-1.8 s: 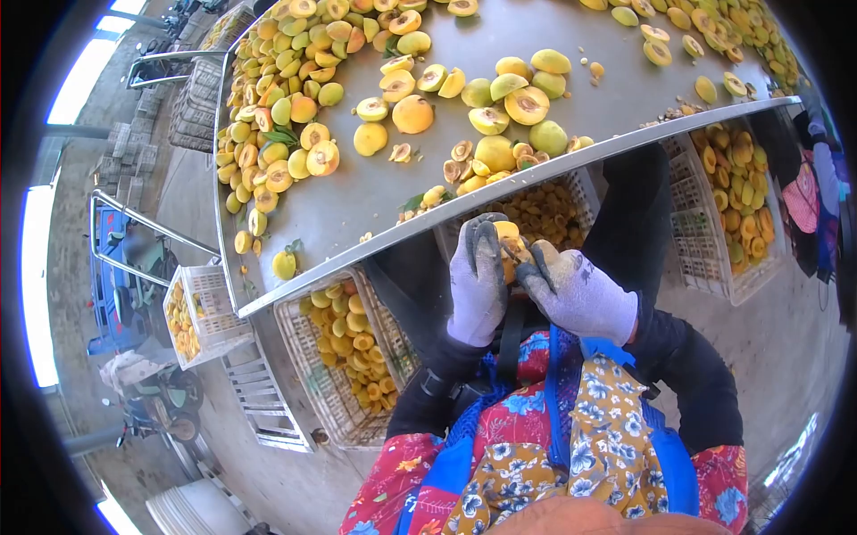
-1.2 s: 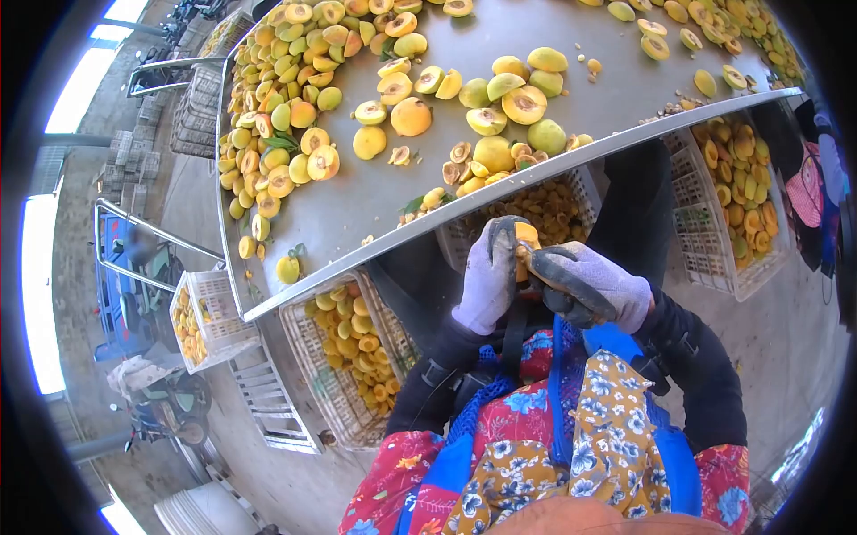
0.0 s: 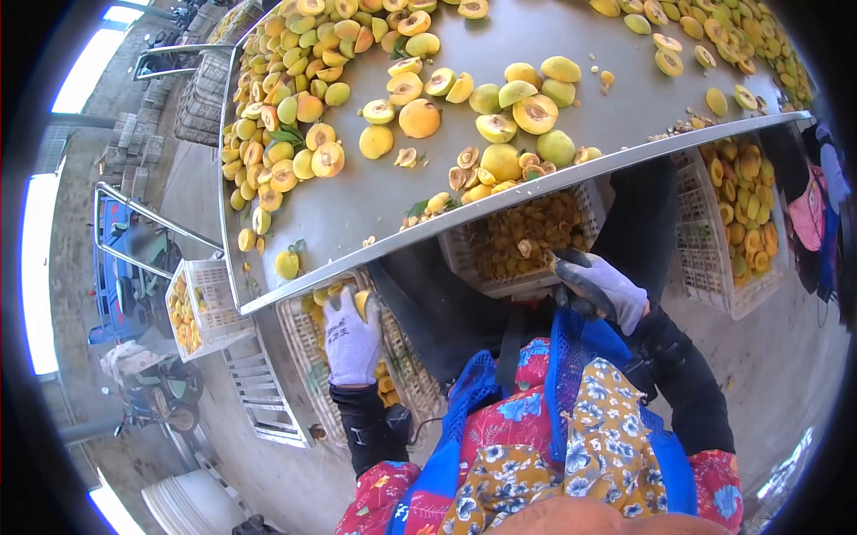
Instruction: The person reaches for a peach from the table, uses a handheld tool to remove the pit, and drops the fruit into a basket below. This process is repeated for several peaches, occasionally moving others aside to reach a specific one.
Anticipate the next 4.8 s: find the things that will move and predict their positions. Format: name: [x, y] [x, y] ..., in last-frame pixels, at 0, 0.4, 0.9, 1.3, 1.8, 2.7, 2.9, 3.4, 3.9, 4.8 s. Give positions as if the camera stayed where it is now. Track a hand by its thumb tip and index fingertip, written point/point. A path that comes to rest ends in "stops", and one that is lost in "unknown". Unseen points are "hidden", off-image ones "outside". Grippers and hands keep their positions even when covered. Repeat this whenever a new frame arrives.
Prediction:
metal loop pitting tool with wooden handle: [553, 262] [569, 254] [535, 251] [532, 274] [529, 277] [533, 277] [538, 282] [533, 271] [538, 260] [565, 231]
large yellow peach half: [501, 162] [505, 155] [493, 232] [508, 271] [509, 274] [524, 263] [526, 273] [528, 258] [516, 251] hidden
left hand: [378, 291]/[357, 280] [516, 173]/[511, 136] [491, 229]/[494, 200] [481, 241]/[513, 233] [491, 249]/[504, 242] [508, 244]/[514, 232] [517, 246]/[524, 246] [517, 243]/[514, 229] [494, 245]/[502, 227] [502, 143]/[485, 130]
right hand: [559, 263]/[553, 271] [572, 264]/[573, 274] [541, 277]/[549, 249] [538, 299]/[552, 274] [526, 303]/[544, 277] [531, 280]/[537, 309] [535, 309]/[535, 291] [538, 273]/[547, 301] [542, 257]/[534, 287] [565, 249]/[574, 246]

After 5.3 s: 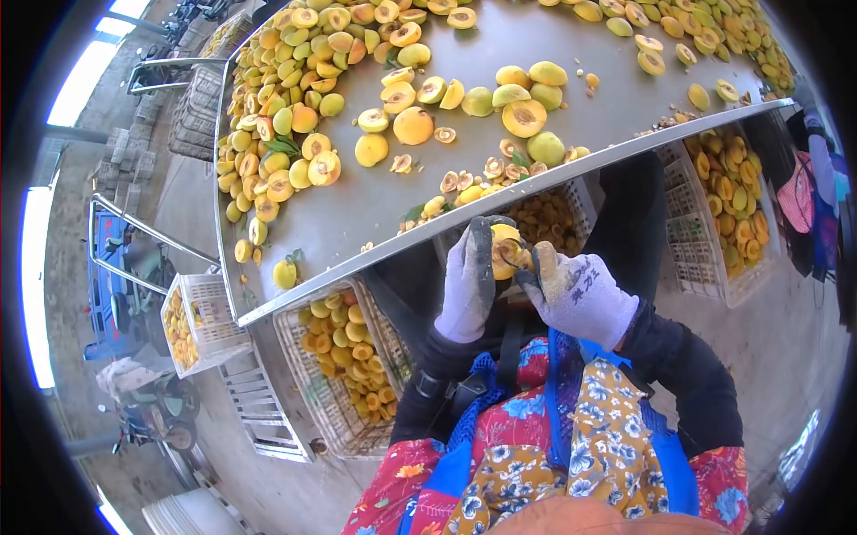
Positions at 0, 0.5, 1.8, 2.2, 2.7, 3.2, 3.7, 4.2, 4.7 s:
metal loop pitting tool with wooden handle: [525, 258] [520, 274] [549, 263] [543, 250] [513, 221] [511, 254] [521, 253] [524, 258] [522, 261]
pale yellow-green peach half: [503, 250] [507, 254] [469, 278] hidden hidden hidden hidden hidden hidden
orange peach half: [414, 126] [414, 126] [414, 126] [414, 126] [457, 194] [491, 253] [498, 248] [500, 248] [507, 244]
left hand: [476, 224]/[508, 223] [493, 247]/[500, 231] [472, 286]/[468, 250] [397, 155]/[373, 137] [426, 185]/[445, 168] [466, 230]/[488, 224] [475, 231]/[490, 223] [493, 241]/[485, 224] [496, 243]/[495, 218]
right hand: [524, 284]/[542, 260] [518, 283]/[523, 304] [544, 277]/[548, 282] [547, 252]/[547, 275] [517, 243]/[527, 225] [515, 276]/[534, 255] [522, 277]/[542, 258] [520, 272]/[531, 287] [532, 248]/[529, 282]

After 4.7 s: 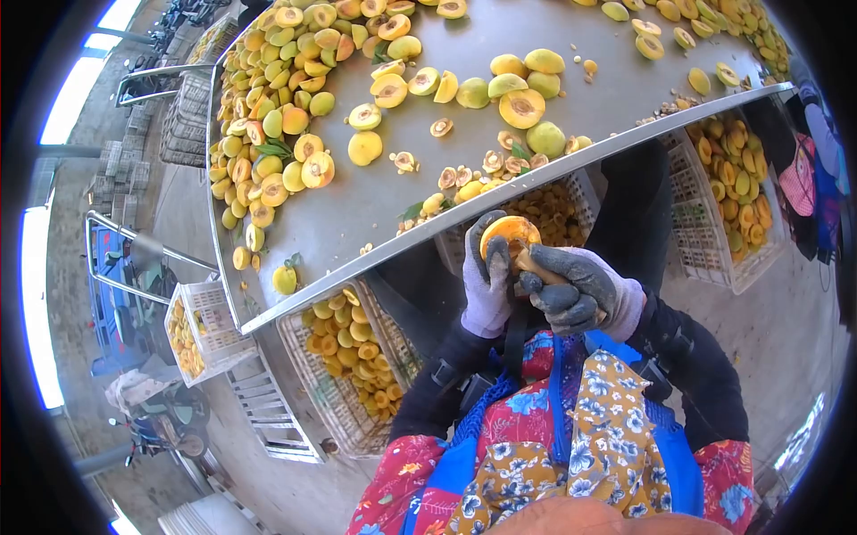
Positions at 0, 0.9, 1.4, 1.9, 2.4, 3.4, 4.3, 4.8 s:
metal loop pitting tool with wooden handle: [528, 261] [520, 254] [529, 251] [497, 237] [512, 261] [508, 265] [516, 274] [524, 274]
orange peach half: [510, 242] [469, 248] hidden hidden hidden hidden hidden hidden
round yellow peach half: [364, 148] [364, 148] [364, 148] [464, 216] [475, 239] [488, 255] [503, 257] [516, 261]
left hand: [499, 242]/[497, 215] [447, 246]/[454, 234] [362, 178]/[330, 159] [449, 223]/[457, 195] [460, 264]/[465, 209] [484, 264]/[479, 229] [491, 254]/[494, 229] [505, 246]/[515, 232]
right hand: [537, 246]/[535, 283] [528, 252]/[513, 281] [534, 239]/[533, 268] [506, 259]/[517, 243] [518, 284]/[534, 270] [508, 268]/[508, 290] [522, 263]/[528, 295] [527, 263]/[538, 295]

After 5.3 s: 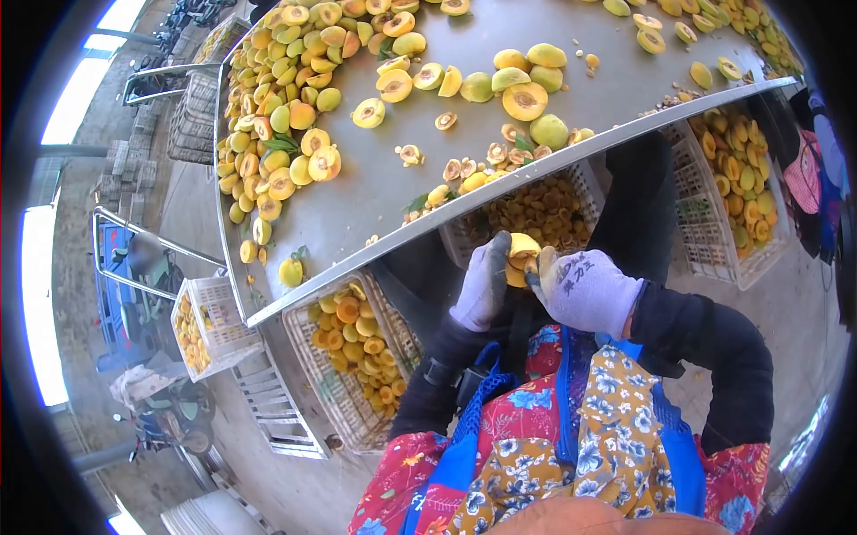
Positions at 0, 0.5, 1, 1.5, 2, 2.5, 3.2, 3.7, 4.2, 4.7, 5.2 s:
metal loop pitting tool with wooden handle: [534, 273] [543, 245] [533, 225] [482, 220] [488, 221] [486, 220] [526, 223] [514, 240] [466, 250] [508, 237] [524, 231]
round yellow peach half: [520, 259] [348, 307] hidden hidden hidden hidden hidden hidden hidden hidden hidden
blushed yellow peach half: [324, 163] [324, 163] [355, 159] [447, 213] [453, 199] [486, 214] [447, 236] [469, 243] [424, 245] [359, 340] [345, 390]
left hand: [505, 240]/[531, 248] [351, 300]/[325, 295] [362, 153]/[340, 148] [425, 201]/[439, 184] [445, 196]/[437, 181] [465, 194]/[471, 193] [469, 225]/[451, 206] [475, 232]/[472, 207] [418, 240]/[418, 230] [344, 351]/[348, 332] [348, 381]/[333, 395]
right hand: [544, 287]/[549, 272] [547, 238]/[537, 247] [540, 240]/[541, 229] [488, 242]/[505, 223] [500, 245]/[499, 236] [490, 219]/[506, 245] [535, 216]/[521, 228] [532, 225]/[528, 260] [478, 237]/[475, 275] [518, 223]/[511, 254] [525, 222]/[528, 248]

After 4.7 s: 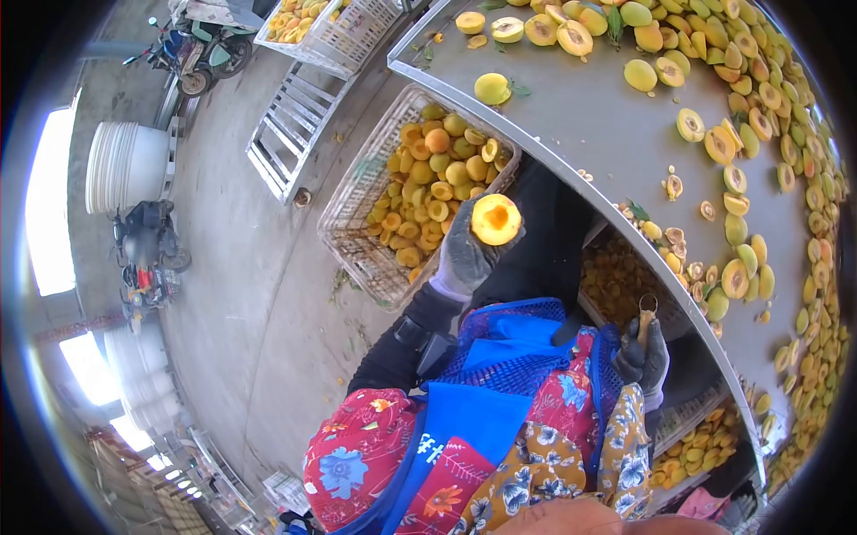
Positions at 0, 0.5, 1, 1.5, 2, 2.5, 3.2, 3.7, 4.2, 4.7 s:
metal loop pitting tool with wooden handle: [647, 317] [654, 328] [679, 344] [731, 338] [721, 326] [684, 333] [677, 330] [684, 344] [675, 333] [688, 346]
blushed yellow peach half: [495, 219] [399, 206] hidden hidden hidden hidden hidden hidden hidden hidden
small golden peach half: [737, 203] [737, 203] [737, 203] [726, 275] [698, 294] [682, 312] [678, 308] [678, 322] [678, 314] [666, 288]
small greenish peach half: [734, 179] [734, 179] [742, 180] [758, 228] stops
left hand: [474, 209]/[492, 199] [413, 205]/[383, 197] [742, 205]/[740, 176] [730, 289]/[728, 277] [707, 292]/[710, 284] [699, 285]/[694, 304] [684, 301]/[684, 292] [688, 310]/[688, 305] [685, 297]/[688, 305] [675, 257]/[680, 276]
right hand: [658, 321]/[636, 326] [662, 328]/[642, 335] [679, 349]/[668, 348] [714, 337]/[727, 341] [702, 327]/[719, 328] [671, 345]/[685, 347] [668, 343]/[655, 344] [692, 351]/[661, 360] [683, 335]/[656, 338] [697, 352]/[673, 355]

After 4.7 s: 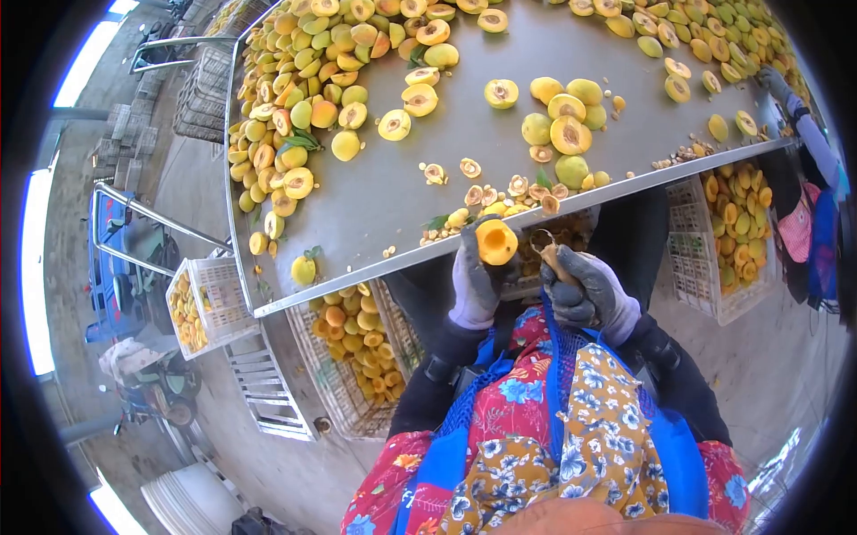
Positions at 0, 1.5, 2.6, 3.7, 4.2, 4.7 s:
metal loop pitting tool with wooden handle: [550, 253] [522, 247] [526, 253] [526, 259] stops
pale yellow peach half: [394, 126] [506, 236] [508, 241] [515, 240] [516, 241] [525, 251]
left hand: [460, 228]/[495, 220] [502, 230]/[497, 206] [503, 234]/[503, 217] [488, 229]/[506, 214] [497, 228]/[514, 218] [510, 222]/[529, 228]
right hand: [566, 243]/[548, 274] [524, 272]/[540, 249] [531, 274]/[540, 255] [518, 277]/[519, 273] [527, 259]/[531, 288] [529, 261]/[534, 289]

